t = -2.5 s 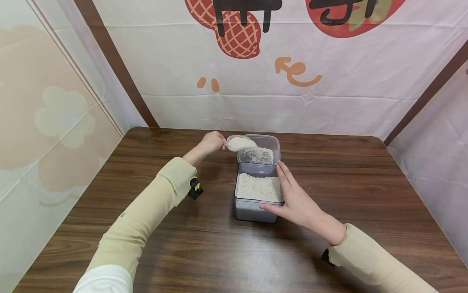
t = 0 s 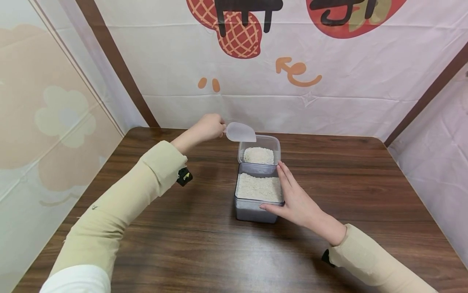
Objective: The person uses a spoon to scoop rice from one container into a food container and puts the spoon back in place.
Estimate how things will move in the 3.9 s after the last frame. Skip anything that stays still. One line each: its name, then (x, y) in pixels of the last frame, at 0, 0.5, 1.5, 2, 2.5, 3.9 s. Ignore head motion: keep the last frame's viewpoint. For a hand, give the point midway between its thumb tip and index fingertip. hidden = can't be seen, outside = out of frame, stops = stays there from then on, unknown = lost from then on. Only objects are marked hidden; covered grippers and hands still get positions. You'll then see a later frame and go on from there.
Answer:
translucent plastic scoop: (239, 132) (241, 134) (242, 141) (242, 148) (243, 155) (246, 172)
left hand: (214, 130) (215, 131) (212, 137) (211, 143) (214, 149) (222, 160)

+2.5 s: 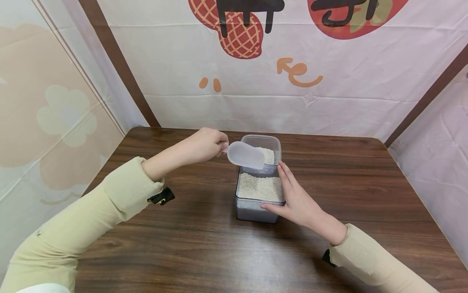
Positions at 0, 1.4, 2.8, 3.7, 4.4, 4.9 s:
translucent plastic scoop: (244, 155) (247, 172) (253, 179) (255, 181) (257, 182) (260, 182)
left hand: (216, 149) (224, 160) (234, 169) (238, 169) (239, 173) (242, 176)

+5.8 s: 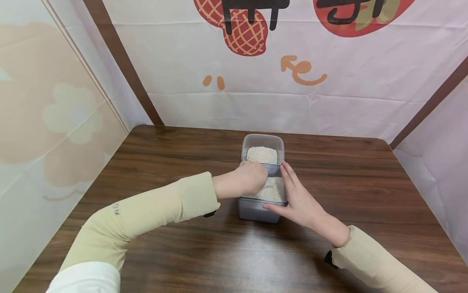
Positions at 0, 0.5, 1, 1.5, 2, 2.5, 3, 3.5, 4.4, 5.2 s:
translucent plastic scoop: (265, 187) hidden hidden hidden (267, 184) (266, 184) (264, 183) (263, 182) (261, 180) (261, 178)
left hand: (249, 181) (252, 184) (254, 190) (253, 184) (252, 179) (249, 177) (246, 175) (245, 174) (240, 171) (234, 170)

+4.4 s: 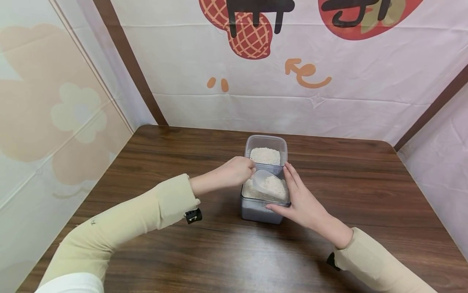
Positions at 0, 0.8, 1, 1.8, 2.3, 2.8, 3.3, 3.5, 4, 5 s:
translucent plastic scoop: (266, 183) (265, 181) (265, 180) (263, 179) (262, 176) (260, 171) (261, 162) (260, 158) (259, 148) (259, 145)
left hand: (244, 173) (238, 172) (236, 174) (232, 173) (230, 171) (228, 167) (228, 159) (228, 156) (228, 148) (231, 143)

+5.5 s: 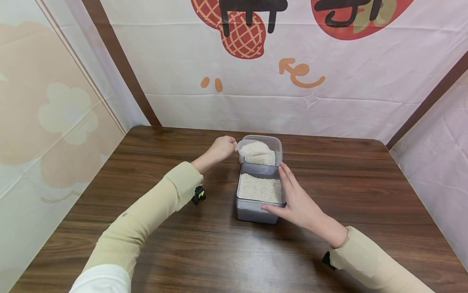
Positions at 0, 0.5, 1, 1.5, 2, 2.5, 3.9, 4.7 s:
translucent plastic scoop: (253, 149) (253, 152) (253, 153) (252, 154) (253, 153) (253, 152) (250, 137) (248, 133)
left hand: (225, 148) (227, 149) (227, 150) (227, 148) (229, 147) (230, 145) (223, 130) (218, 127)

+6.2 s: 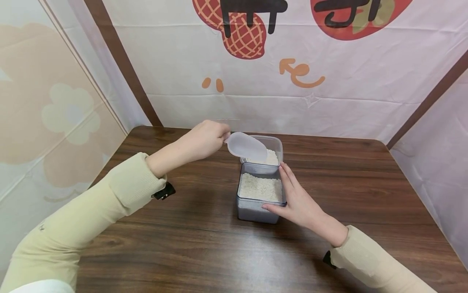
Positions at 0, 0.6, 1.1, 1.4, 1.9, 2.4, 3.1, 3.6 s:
translucent plastic scoop: (246, 146) (246, 155) (249, 159) (250, 162) (252, 167) (252, 169) (254, 173) (256, 178)
left hand: (215, 137) (215, 145) (221, 150) (225, 152) (229, 155) (232, 157) (237, 160) (240, 166)

